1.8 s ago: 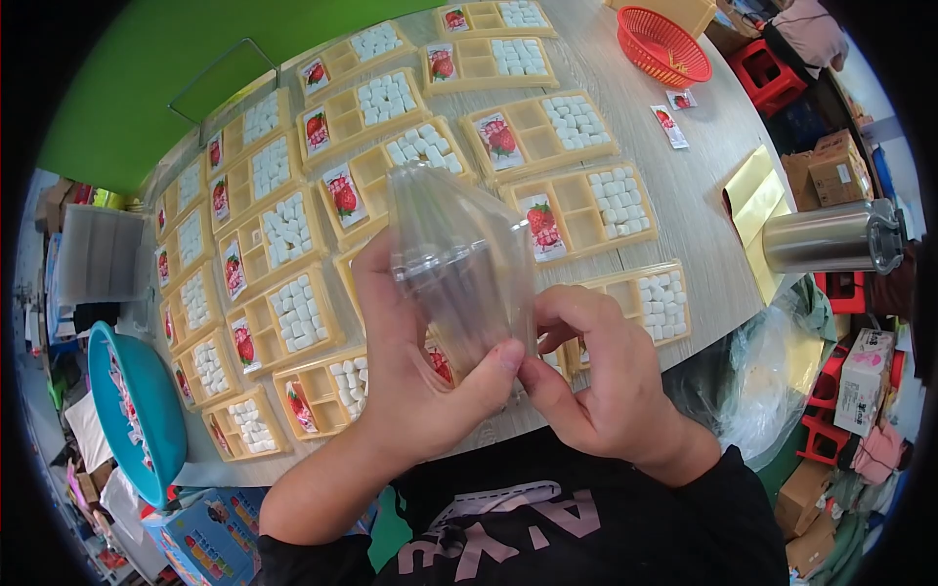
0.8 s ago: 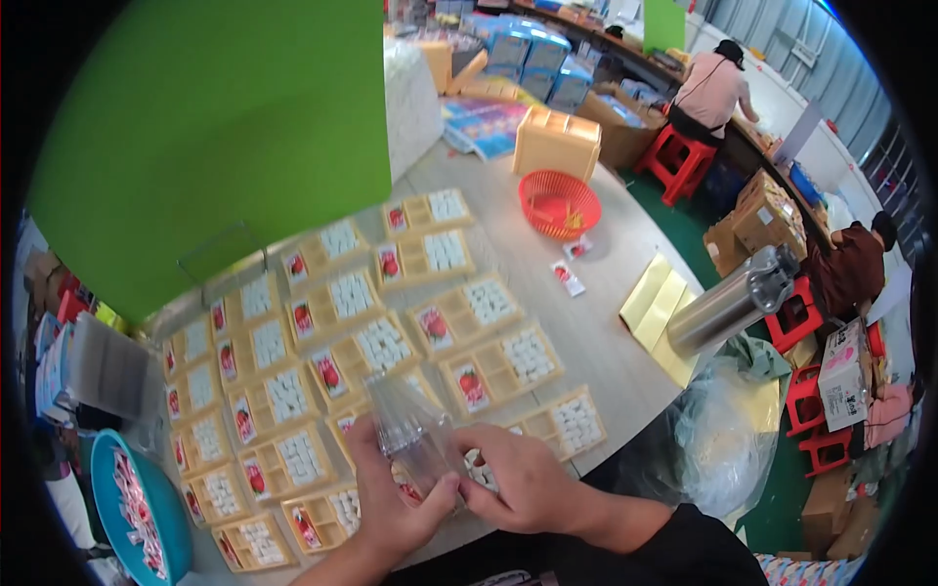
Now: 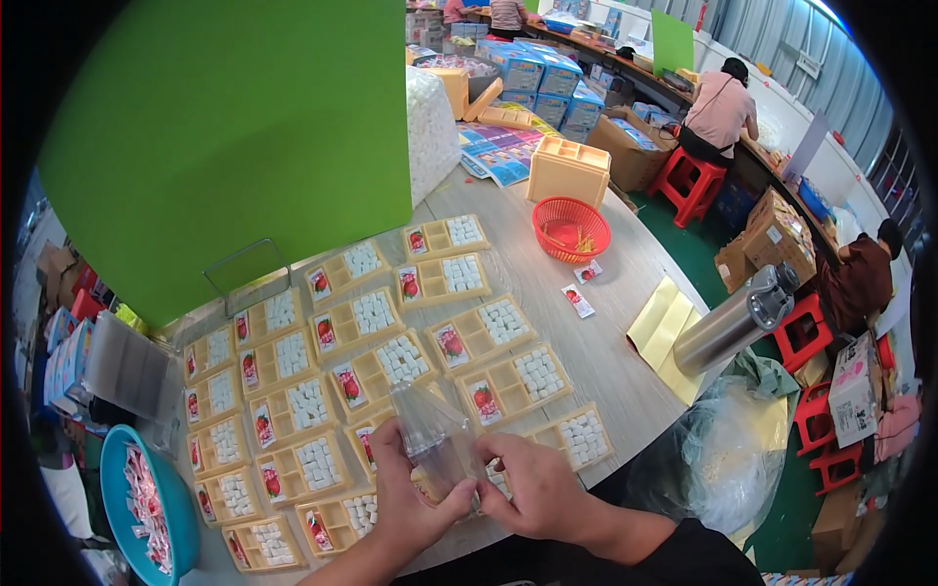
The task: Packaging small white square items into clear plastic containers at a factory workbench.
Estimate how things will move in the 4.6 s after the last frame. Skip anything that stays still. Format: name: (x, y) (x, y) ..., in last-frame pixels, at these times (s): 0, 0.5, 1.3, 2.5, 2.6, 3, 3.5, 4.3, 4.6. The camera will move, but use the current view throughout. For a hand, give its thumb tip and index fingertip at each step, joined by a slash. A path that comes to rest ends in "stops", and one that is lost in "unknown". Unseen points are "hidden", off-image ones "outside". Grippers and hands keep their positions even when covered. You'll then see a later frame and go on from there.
stack of clear plastic lids: (437, 439) (436, 439) (403, 450) (393, 449) (399, 450) (420, 442) (425, 454) (418, 450) (425, 442)
clear plastic lid: hidden hidden hidden hidden hidden hidden (466, 439) (472, 293) (441, 278)
left hand: (465, 482)/(408, 421) (463, 482)/(410, 421) (447, 489)/(379, 423) (426, 488)/(370, 425) (426, 483)/(371, 426) (458, 493)/(387, 417) (453, 489)/(427, 413) (419, 463)/(407, 400) (442, 459)/(415, 399)
right hand: (480, 486)/(479, 441) (473, 492)/(473, 447) (464, 494)/(462, 453) (460, 507)/(454, 443) (462, 499)/(455, 437) (474, 485)/(465, 439) (489, 483)/(486, 422) (490, 307)/(484, 239) (472, 292)/(453, 264)

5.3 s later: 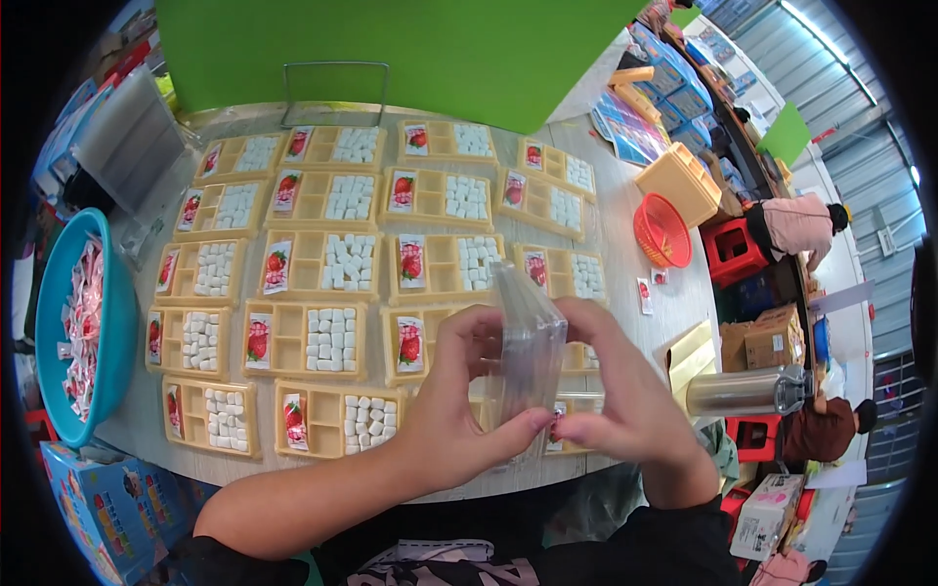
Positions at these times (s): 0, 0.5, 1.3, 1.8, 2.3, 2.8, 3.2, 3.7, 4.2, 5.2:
stack of clear plastic lids: (525, 352) (530, 345) (515, 341) (526, 346) (523, 351) (532, 356) (526, 355) (488, 376) (488, 372) (516, 378)
clear plastic lid: hidden hidden hidden hidden hidden hidden hidden (553, 328) (572, 344) (557, 163)
left hand: (540, 416)/(500, 311) (537, 417)/(493, 313) (526, 406)/(479, 304) (528, 412)/(492, 310) (534, 416)/(493, 314) (534, 425)/(503, 319) (531, 423)/(496, 321) (518, 406)/(506, 316) (515, 395)/(506, 320) (532, 409)/(512, 322)
right hand: (558, 409)/(550, 310) (549, 403)/(551, 327) (556, 394)/(557, 325) (559, 395)/(587, 295) (558, 386)/(569, 298) (569, 391)/(573, 304) (560, 398)/(572, 308) (579, 375)/(560, 301) (608, 379)/(564, 305) (569, 190)/(557, 159)

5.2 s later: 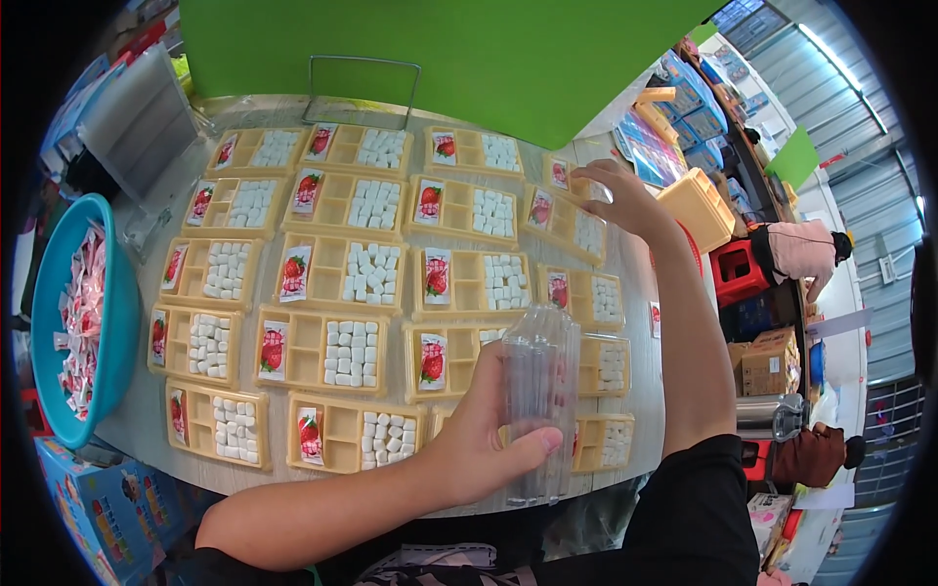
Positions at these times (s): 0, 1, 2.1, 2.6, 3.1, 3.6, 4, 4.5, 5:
stack of clear plastic lids: (539, 403) (549, 399) (549, 388) (539, 381) (525, 374) (535, 386) (541, 388) (533, 399) (512, 426)
clear plastic lid: hidden hidden hidden hidden hidden hidden hidden (596, 418) (585, 435)
left hand: (555, 434)/(535, 346) (562, 433)/(536, 338) (558, 449)/(516, 337) (551, 446)/(507, 331) (535, 434)/(496, 330) (541, 458)/(510, 351) (548, 456)/(522, 350) (550, 466)/(543, 347) (564, 489)/(548, 363)
right hand: (588, 209)/(577, 176) (578, 257)/(573, 216) (578, 435)/(576, 390) (575, 440)/(571, 390) (585, 426)/(566, 385) (573, 427)/(575, 396) (576, 438)/(578, 402) (603, 451)/(589, 366) (592, 508)/(583, 385)

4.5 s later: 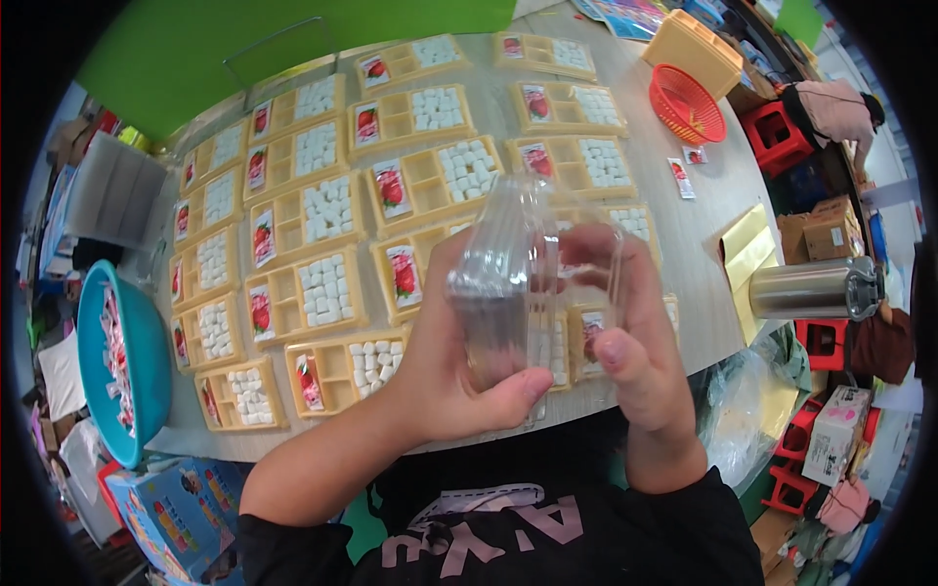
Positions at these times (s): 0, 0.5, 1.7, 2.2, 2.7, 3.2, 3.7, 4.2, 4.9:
stack of clear plastic lids: (498, 290) (435, 324) (294, 388) (352, 379) (323, 383) (255, 401) (342, 291) (392, 255) (372, 255)
clear plastic lid: (583, 300) (547, 318) (487, 363) (452, 379) stops
clear plastic lid: hidden hidden hidden (395, 366) (405, 358) (442, 266) hidden hidden hidden
left hand: (540, 372)/(501, 224) (508, 404)/(488, 238) (333, 465)/(297, 311) (417, 456)/(353, 327) (384, 472)/(332, 325) (196, 458)/(268, 318) (340, 381)/(339, 232) (409, 338)/(359, 222) (385, 337)/(335, 221)
right hand: (592, 344)/(576, 237) (571, 430)/(552, 258) (523, 415)/(496, 354) (442, 465)/(397, 343) (455, 474)/(410, 334) (510, 288)/(467, 248) (401, 434)/(363, 282) (421, 378)/(416, 247) (404, 370)/(397, 251)

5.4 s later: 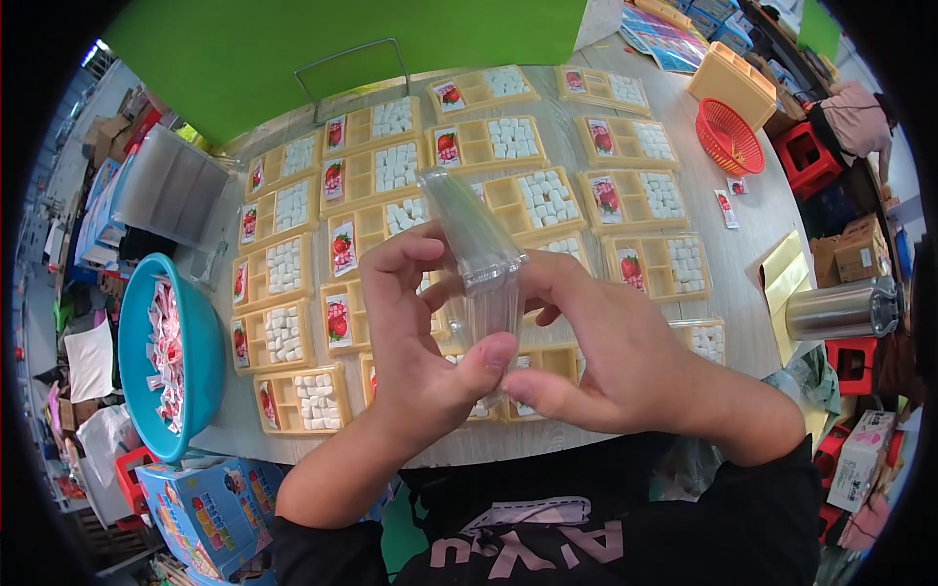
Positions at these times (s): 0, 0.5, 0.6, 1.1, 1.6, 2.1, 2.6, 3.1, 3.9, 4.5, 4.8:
stack of clear plastic lids: (478, 271) (484, 270) (483, 271) (470, 265) (486, 275) (395, 289) (353, 287) (369, 293) (413, 268) (429, 266) (425, 261)
clear plastic lid: hidden hidden hidden (525, 264) (537, 279) (490, 251) (496, 180) (516, 206) stops
left hand: (519, 345)/(428, 239) (521, 345)/(426, 242) (523, 341)/(425, 240) (513, 331)/(427, 229) (519, 353)/(439, 225) (312, 268)/(446, 212) (248, 300)/(335, 194) (276, 320)/(362, 207) (433, 296)/(396, 219) (469, 303)/(394, 218) (466, 298)/(387, 219)
right hand: (515, 375)/(506, 264) (518, 367)/(508, 267) (521, 363)/(508, 265) (557, 328)/(524, 236) (533, 338)/(520, 221) (484, 333)/(487, 198) (539, 211)/(515, 129) (538, 237)/(511, 180) (485, 353)/(464, 245) (488, 343)/(461, 253) (479, 345)/(467, 261)

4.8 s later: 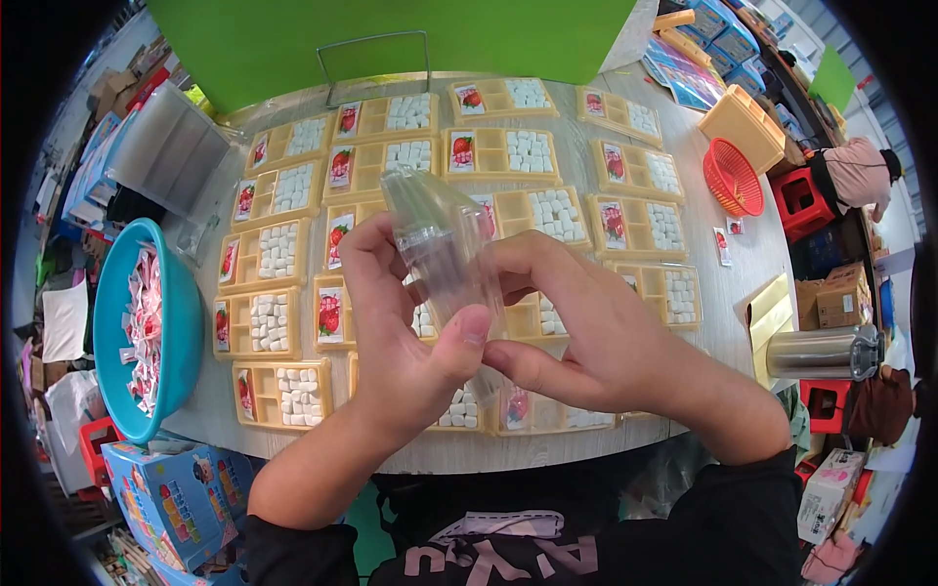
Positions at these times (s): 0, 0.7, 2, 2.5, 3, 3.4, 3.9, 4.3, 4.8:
stack of clear plastic lids: (443, 267) (459, 271) (464, 254) (471, 245) (439, 285) (433, 290) (431, 285) (424, 294) (432, 298)
clear plastic lid: hidden hidden hidden hidden (555, 173) (514, 146) (486, 187) (485, 229) (535, 158)
left hand: (483, 311)/(403, 217) (500, 313)/(410, 217) (517, 307)/(427, 212) (495, 296)/(423, 200) (475, 311)/(420, 204) (463, 322)/(436, 207) (455, 301)/(413, 208) (420, 301)/(450, 227) (395, 282)/(467, 239)
right hand: (490, 359)/(486, 273) (502, 362)/(484, 270) (518, 324)/(496, 240) (531, 312)/(502, 230) (584, 217)/(585, 166) (577, 207)/(570, 160) (562, 235)/(534, 183) (531, 278)/(513, 204) (589, 224)/(583, 165)

